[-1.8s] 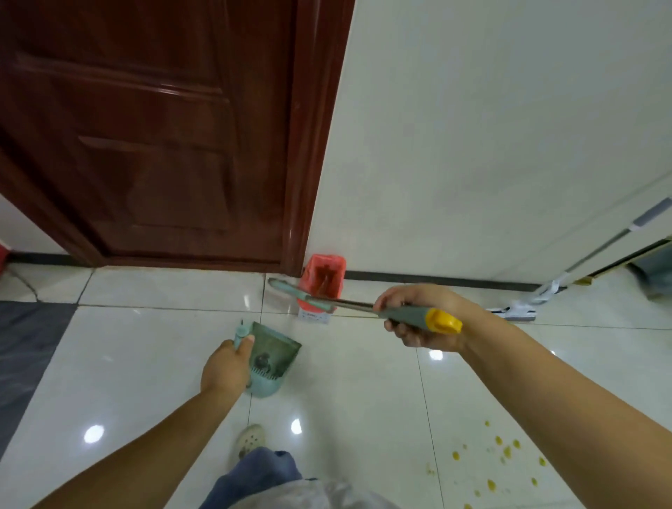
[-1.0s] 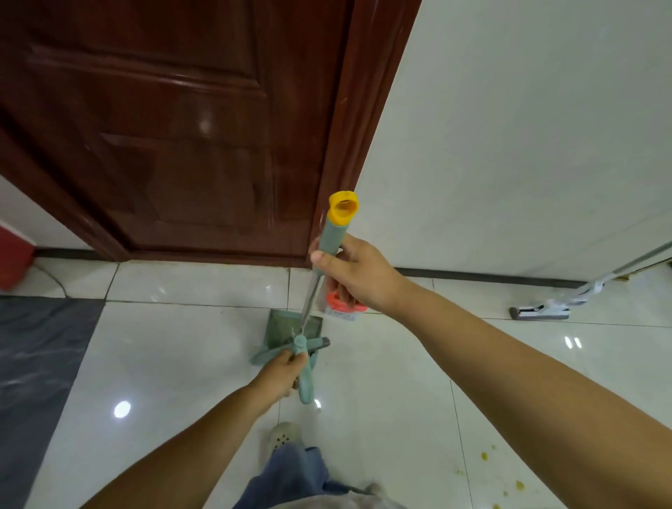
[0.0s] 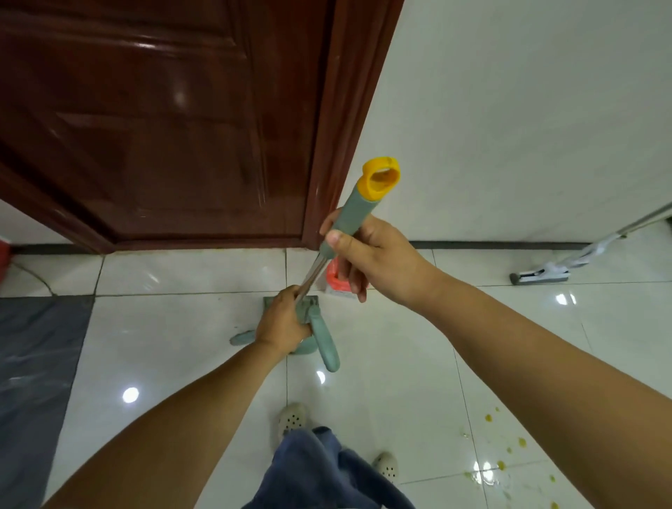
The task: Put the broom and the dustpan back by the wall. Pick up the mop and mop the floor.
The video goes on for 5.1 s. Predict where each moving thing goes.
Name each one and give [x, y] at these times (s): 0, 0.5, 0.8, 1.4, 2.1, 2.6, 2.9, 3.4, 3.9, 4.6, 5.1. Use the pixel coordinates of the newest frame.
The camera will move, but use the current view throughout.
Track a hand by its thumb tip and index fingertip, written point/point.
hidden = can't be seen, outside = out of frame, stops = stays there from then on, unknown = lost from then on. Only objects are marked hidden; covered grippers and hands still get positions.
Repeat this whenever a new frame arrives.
green broom with yellow-tipped handle: [312, 276] [317, 273] [310, 253] [304, 244] [296, 246] [296, 246] hidden hidden hidden hidden hidden
green long-handled dustpan: [309, 320] [307, 323] [312, 325] [306, 310] [316, 298] [316, 298] [316, 298] hidden hidden hidden hidden
white sponge mop with metal pole: [635, 226] [635, 226] [635, 226] [635, 226] [635, 226] [635, 226] [635, 226] [635, 226] [635, 226] outside outside
left hand: [319, 324]/[308, 302] [315, 321]/[314, 306] [322, 297]/[315, 285] [326, 275]/[310, 265] [384, 304]/[381, 301] [530, 278]/[536, 278] [559, 223]/[554, 224] [669, 188]/[668, 188] outside outside outside
right hand: [325, 232]/[323, 236] [319, 238]/[319, 242] [367, 236]/[354, 218] [416, 318]/[406, 314] [503, 363]/[491, 360] [626, 344]/[608, 341] [655, 293]/[640, 292] outside outside outside outside

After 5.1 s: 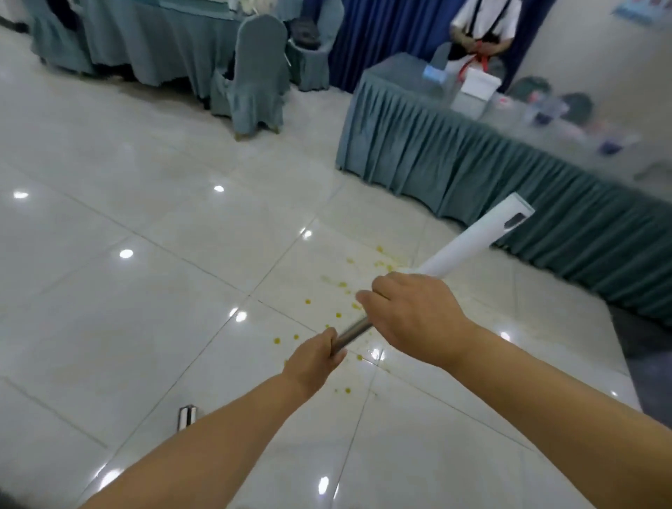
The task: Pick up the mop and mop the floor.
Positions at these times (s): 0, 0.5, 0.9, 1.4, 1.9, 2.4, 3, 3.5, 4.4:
white sponge mop with metal pole: [338, 342] [392, 407] [384, 425] [392, 419] [397, 378] [436, 385] [502, 389] [402, 358] [513, 389]
left hand: [345, 347]/[335, 352] [430, 423]/[427, 426] [445, 435]/[432, 422] [431, 392]/[434, 392] [435, 343]/[435, 343] [494, 353]/[497, 352] [556, 355]/[571, 358] [454, 328]/[462, 330] [580, 368]/[592, 370]
right hand: [383, 311]/[378, 308] [489, 420]/[520, 413] [519, 423]/[544, 428] [514, 388]/[516, 388] [505, 345]/[512, 344] [570, 358]/[579, 360] [659, 368]/[647, 366] [527, 342]/[531, 341] [668, 386]/[660, 387]

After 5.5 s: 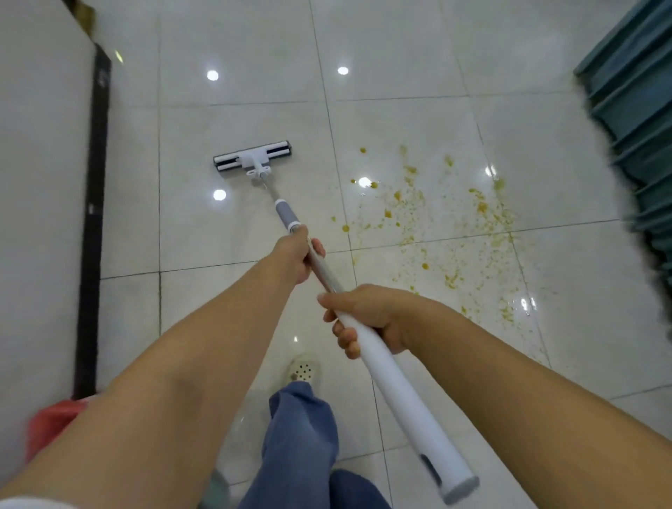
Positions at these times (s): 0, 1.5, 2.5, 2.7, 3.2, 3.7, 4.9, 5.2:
white sponge mop with metal pole: [311, 252] outside [429, 193] [427, 178] [497, 295] outside [525, 235] [535, 284]
left hand: [305, 226]/[310, 240] outside [419, 184]/[422, 189] [417, 168]/[417, 175] [476, 274]/[483, 283] outside [505, 222]/[501, 227] [510, 263]/[515, 273]
right hand: [316, 304]/[329, 321] outside [434, 220]/[447, 232] [434, 199]/[447, 208] [525, 341]/[538, 359] outside [549, 263]/[562, 278] [562, 326]/[569, 344]

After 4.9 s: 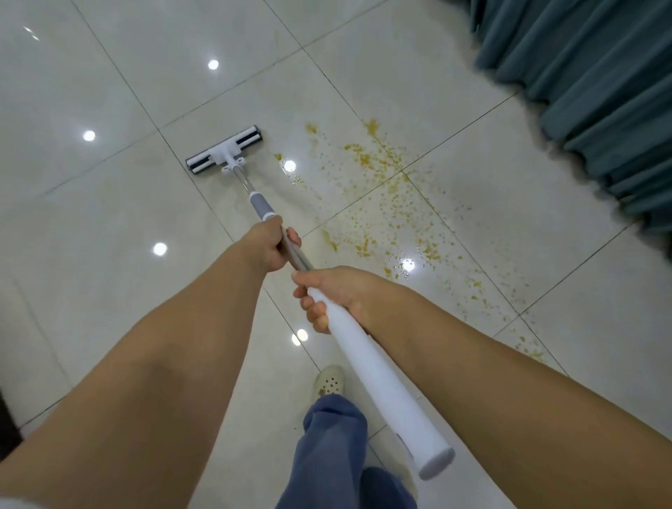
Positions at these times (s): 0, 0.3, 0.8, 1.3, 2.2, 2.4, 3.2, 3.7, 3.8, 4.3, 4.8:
white sponge mop with metal pole: [285, 241] [303, 301] outside outside outside [111, 490] outside outside outside outside outside
left hand: [285, 221]/[287, 227] [299, 271]/[305, 281] outside outside [143, 451]/[151, 453] [127, 427]/[136, 432] outside outside outside outside outside
right hand: [291, 280]/[302, 296] [315, 358]/[324, 379] outside outside outside outside outside outside outside outside outside

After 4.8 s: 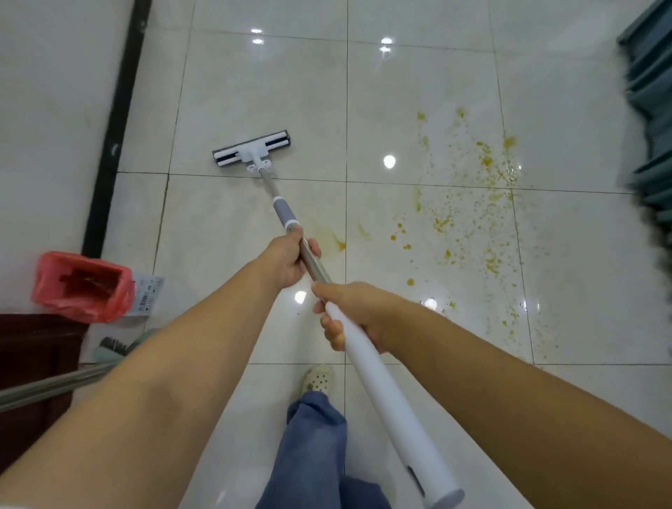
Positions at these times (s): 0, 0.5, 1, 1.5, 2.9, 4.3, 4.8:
white sponge mop with metal pole: [306, 250] [439, 430] outside outside outside outside outside
left hand: [303, 226]/[309, 238] [415, 381]/[431, 400] outside outside outside [381, 464]/[384, 476] outside
right hand: [308, 291]/[315, 313] outside outside outside outside outside outside

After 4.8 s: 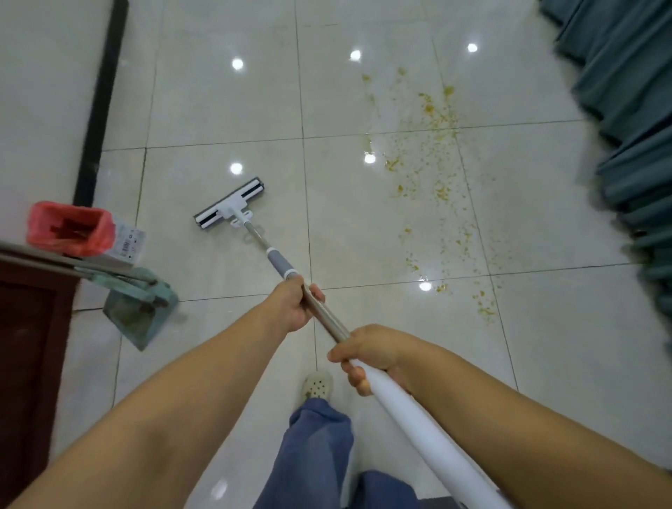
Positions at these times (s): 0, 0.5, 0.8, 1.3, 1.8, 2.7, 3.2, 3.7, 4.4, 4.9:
white sponge mop with metal pole: [309, 298] outside outside [636, 431] [571, 213] outside outside outside outside outside
left hand: [306, 278]/[309, 282] outside outside [593, 392]/[603, 402] [543, 205]/[541, 209] outside outside outside outside outside
right hand: [327, 362]/[334, 361] outside outside outside [601, 242]/[617, 248] outside outside outside outside outside

